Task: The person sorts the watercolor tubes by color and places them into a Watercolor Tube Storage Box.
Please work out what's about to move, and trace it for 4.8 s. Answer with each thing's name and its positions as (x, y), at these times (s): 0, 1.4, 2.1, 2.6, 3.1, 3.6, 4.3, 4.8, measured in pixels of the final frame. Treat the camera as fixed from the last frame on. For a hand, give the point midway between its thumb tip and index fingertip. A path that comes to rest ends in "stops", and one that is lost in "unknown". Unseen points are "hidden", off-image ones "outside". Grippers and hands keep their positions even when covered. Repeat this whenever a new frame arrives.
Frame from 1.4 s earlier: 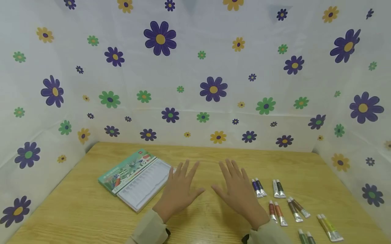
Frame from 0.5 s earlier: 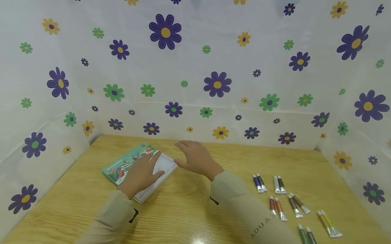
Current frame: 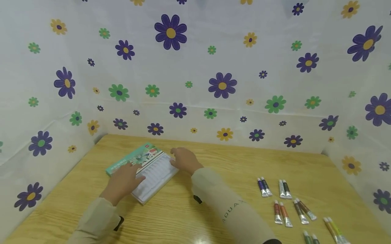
white plastic slotted tray: (153, 178) (165, 174) (194, 170) (212, 179) (220, 186) stops
left hand: (141, 169) (140, 172) (167, 162) (185, 167) (192, 172) (193, 171) stops
right hand: (167, 154) (182, 160) (211, 164) (229, 176) (237, 182) (236, 183) (236, 184) (249, 171)

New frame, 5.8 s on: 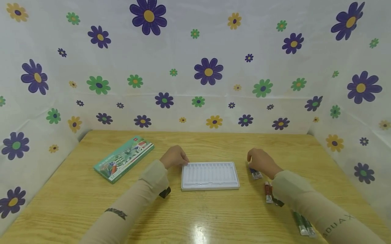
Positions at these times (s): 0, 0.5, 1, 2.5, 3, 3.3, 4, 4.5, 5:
bright blue paint tube: (253, 171) (252, 172) (249, 172) (201, 165) (191, 172) stops
left hand: (182, 161) (182, 161) (182, 161) (182, 161) (182, 161) (180, 160) (182, 162) (182, 171) (180, 173)
right hand: (240, 161) (239, 162) (236, 163) (191, 158) (183, 163) (182, 164) (181, 167) (182, 170) (182, 170)

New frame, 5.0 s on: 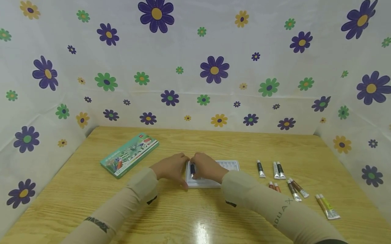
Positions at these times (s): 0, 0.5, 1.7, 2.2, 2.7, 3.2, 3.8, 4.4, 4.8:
dark navy paint tube: (260, 169) (260, 169) (260, 169) (260, 169) (260, 169) (261, 169) (260, 167) (215, 159) (200, 165)
left hand: (184, 171) (184, 170) (184, 170) (187, 157) stops
right hand: (186, 168) (186, 171) (189, 166) (218, 156) (250, 156) (249, 161) (245, 159) (206, 154) (192, 160)

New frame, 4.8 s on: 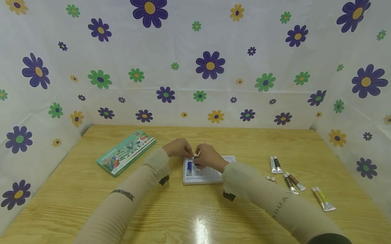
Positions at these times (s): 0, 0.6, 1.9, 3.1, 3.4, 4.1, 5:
right hand: (189, 157) (187, 160) (187, 164) (187, 165) (188, 163) (207, 150) (258, 151)

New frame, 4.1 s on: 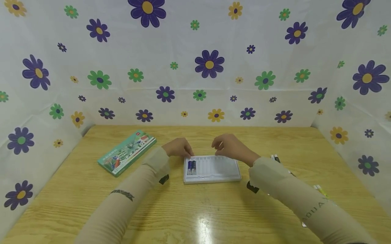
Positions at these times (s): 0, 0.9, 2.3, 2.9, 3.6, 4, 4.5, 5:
black paint tube: (277, 159) (277, 159) (279, 163) (279, 163) (264, 148) (224, 148) (200, 159) (197, 165)
right hand: (207, 149) (258, 149) (265, 154) (264, 155) (250, 141) (214, 143) (192, 154) (190, 157)

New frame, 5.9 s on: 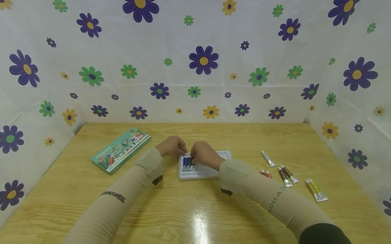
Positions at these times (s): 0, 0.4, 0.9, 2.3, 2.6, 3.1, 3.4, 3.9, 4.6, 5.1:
white paint tube: (268, 159) (268, 159) (268, 159) (268, 159) (268, 159) (269, 158) (267, 158) (261, 151) (209, 151) (196, 157)
right hand: (186, 157) (187, 158) (187, 157) (254, 141) (256, 147) (254, 153) (253, 153) (246, 146) (199, 146) (188, 152)

